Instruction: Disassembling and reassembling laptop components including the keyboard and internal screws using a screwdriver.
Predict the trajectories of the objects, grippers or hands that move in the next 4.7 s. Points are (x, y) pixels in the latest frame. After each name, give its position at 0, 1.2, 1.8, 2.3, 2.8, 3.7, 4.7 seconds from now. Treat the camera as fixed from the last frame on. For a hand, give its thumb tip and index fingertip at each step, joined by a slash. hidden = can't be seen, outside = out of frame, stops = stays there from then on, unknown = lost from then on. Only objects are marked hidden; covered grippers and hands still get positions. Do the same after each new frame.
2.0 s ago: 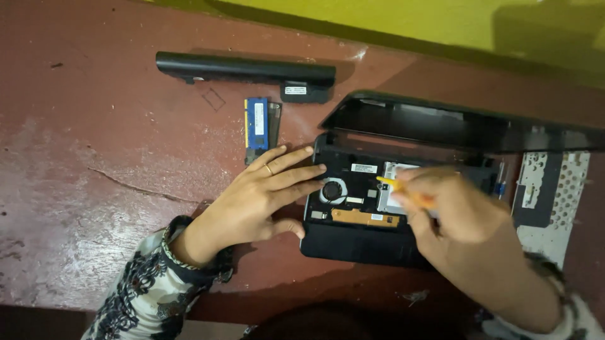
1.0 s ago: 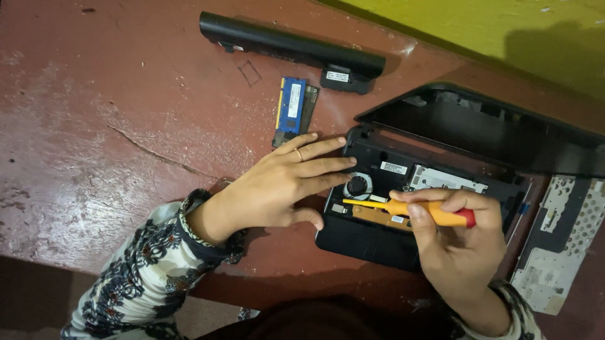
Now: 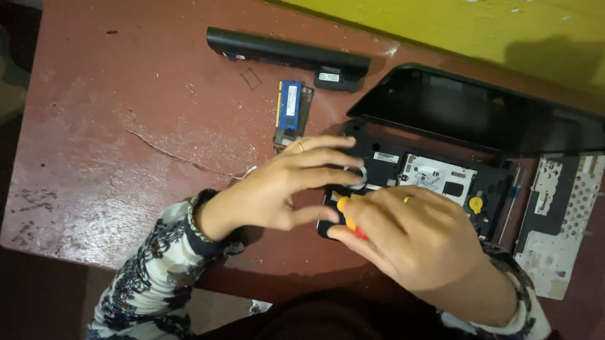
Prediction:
yellow-orange screwdriver with red cap: (348, 210) (363, 202) (352, 203) (355, 202) (354, 212) outside (517, 215)
black laptop keyboard with silver back: (558, 225) (558, 225) (558, 225) (558, 225) (558, 225) (558, 225) (551, 214)
left hand: (341, 222)/(363, 183) (364, 229)/(391, 202) (359, 217)/(382, 214) (363, 215)/(360, 194) (356, 212)/(395, 184) (382, 176)/(387, 175) (397, 241)/(418, 194)
right hand: (329, 234)/(351, 209) (367, 227)/(371, 202) (363, 238)/(352, 214) (321, 227)/(378, 201) (335, 229)/(368, 216) outside (515, 232)/(580, 214)

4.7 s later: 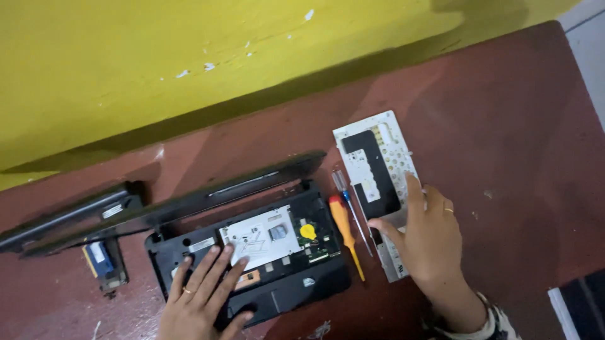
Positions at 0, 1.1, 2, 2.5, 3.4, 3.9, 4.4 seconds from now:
black laptop keyboard with silver back: (383, 194) (326, 327) (67, 318) (101, 302) (251, 276) (278, 228) (268, 234)
left hand: (253, 311)/(243, 260) outside (92, 331)/(93, 291) (83, 329)/(118, 283) (207, 308)/(224, 312) (229, 280)/(241, 281) (225, 288)/(231, 300)
right hand: (371, 224)/(411, 176) (346, 284)/(327, 264) (313, 297)/(314, 256) (313, 297)/(307, 261) (345, 257)/(327, 234) (339, 243)/(346, 249) (343, 243)/(331, 227)

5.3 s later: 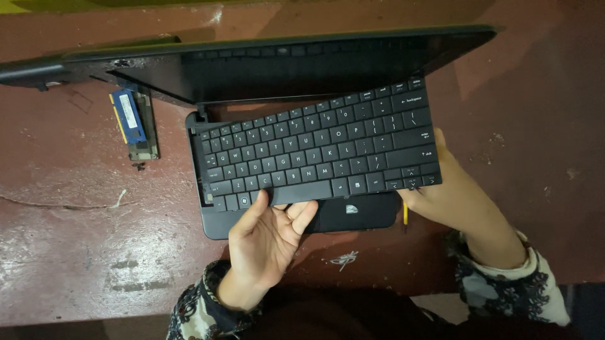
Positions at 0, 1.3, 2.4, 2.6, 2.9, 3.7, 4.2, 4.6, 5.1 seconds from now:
black laptop keyboard with silver back: (321, 149) (320, 149) (318, 150) (320, 150) (318, 155) (294, 166) (298, 166) stops
left hand: (265, 192)/(285, 188) (265, 193)/(282, 195) (266, 192)/(284, 190) (268, 193)/(282, 190) (268, 197)/(273, 208) (187, 186)/(180, 170) (193, 179)/(187, 169) (193, 184)/(189, 172) (240, 186)/(212, 148)
right hand: (398, 177)/(392, 174) (390, 173)/(392, 179) (412, 180)/(400, 193) (422, 184)/(409, 207) (411, 183)/(396, 141) (396, 169)/(403, 127) (395, 171)/(403, 126) (393, 173)/(399, 123) (358, 177)/(385, 113)

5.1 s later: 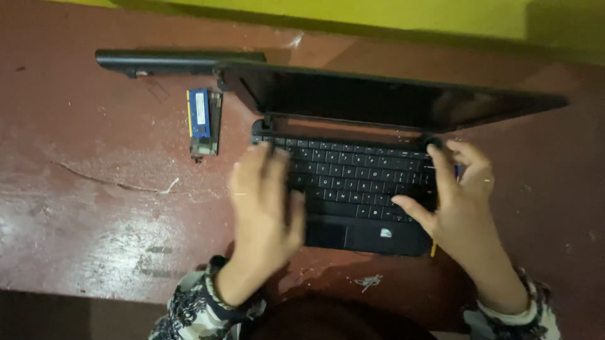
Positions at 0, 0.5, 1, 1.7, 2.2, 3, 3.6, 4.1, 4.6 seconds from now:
black laptop keyboard with silver back: (350, 179) (343, 183) (342, 196) hidden hidden hidden hidden hidden hidden
black HP laptop: (347, 170) (347, 170) (346, 179) (348, 187) (347, 190) (350, 187) (378, 224) (365, 217) (369, 209)
left hand: (294, 192)/(281, 153) (382, 238)/(391, 180) (386, 237)/(393, 180) (361, 234)/(367, 200) (350, 230)/(350, 194) (265, 234)/(241, 172) (248, 218)/(253, 202) (221, 202)/(246, 194) (226, 200)/(239, 181)
right hand: (395, 202)/(431, 149) (448, 127)/(499, 68) (450, 186)/(446, 168) (411, 259)/(390, 250) (401, 267)/(383, 253) (428, 238)/(415, 207) (417, 273)/(416, 259) (423, 249)/(428, 213) (444, 238)/(453, 197)

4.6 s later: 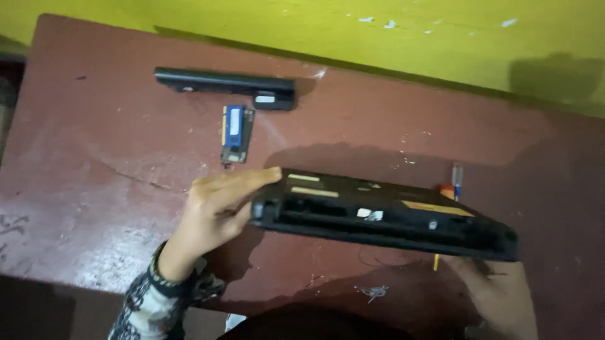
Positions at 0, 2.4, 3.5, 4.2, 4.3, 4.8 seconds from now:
yellow-orange screwdriver with red cap: (447, 194) (447, 194) outside (551, 289) (597, 325) (564, 303)
black HP laptop: (380, 213) (406, 199) stops
left hand: (259, 192)/(274, 176) (250, 190)/(234, 193) (415, 251)/(395, 225) (413, 236)/(388, 213) (414, 235)/(389, 214) (412, 230)/(381, 212)
right hand: (445, 245)/(452, 209) (462, 227)/(466, 190) (599, 278)/(561, 251) (542, 255)/(501, 241) (579, 284)/(532, 259) (559, 274)/(524, 255)

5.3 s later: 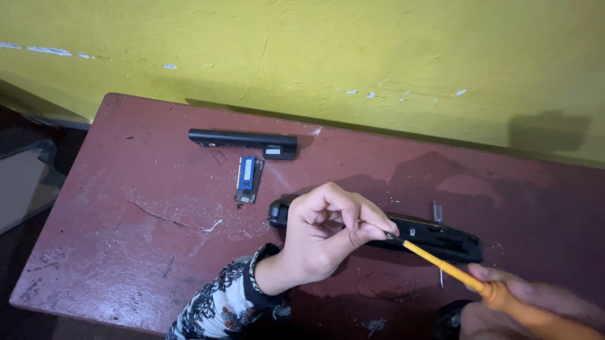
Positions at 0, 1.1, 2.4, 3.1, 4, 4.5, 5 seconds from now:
yellow-orange screwdriver with red cap: (493, 294) (467, 286) (344, 256) (301, 251) (307, 260) (301, 261) (303, 265)
black HP laptop: (399, 231) (384, 238) (390, 237) (368, 221) (382, 234) stops
tiny black screw: (389, 235) (377, 244) hidden hidden hidden hidden hidden
left hand: (379, 231)/(351, 226) (275, 219)/(294, 192) (278, 226)/(294, 208) (282, 248)/(301, 239) (287, 246)/(336, 233) (287, 259)/(320, 250) (303, 289)/(321, 253)
right hand: (498, 285)/(476, 274) (493, 284)/(464, 273) (374, 290)/(357, 246) (281, 296)/(361, 274) (334, 307)/(322, 272) (305, 301)/(352, 289) (306, 275)/(347, 275)

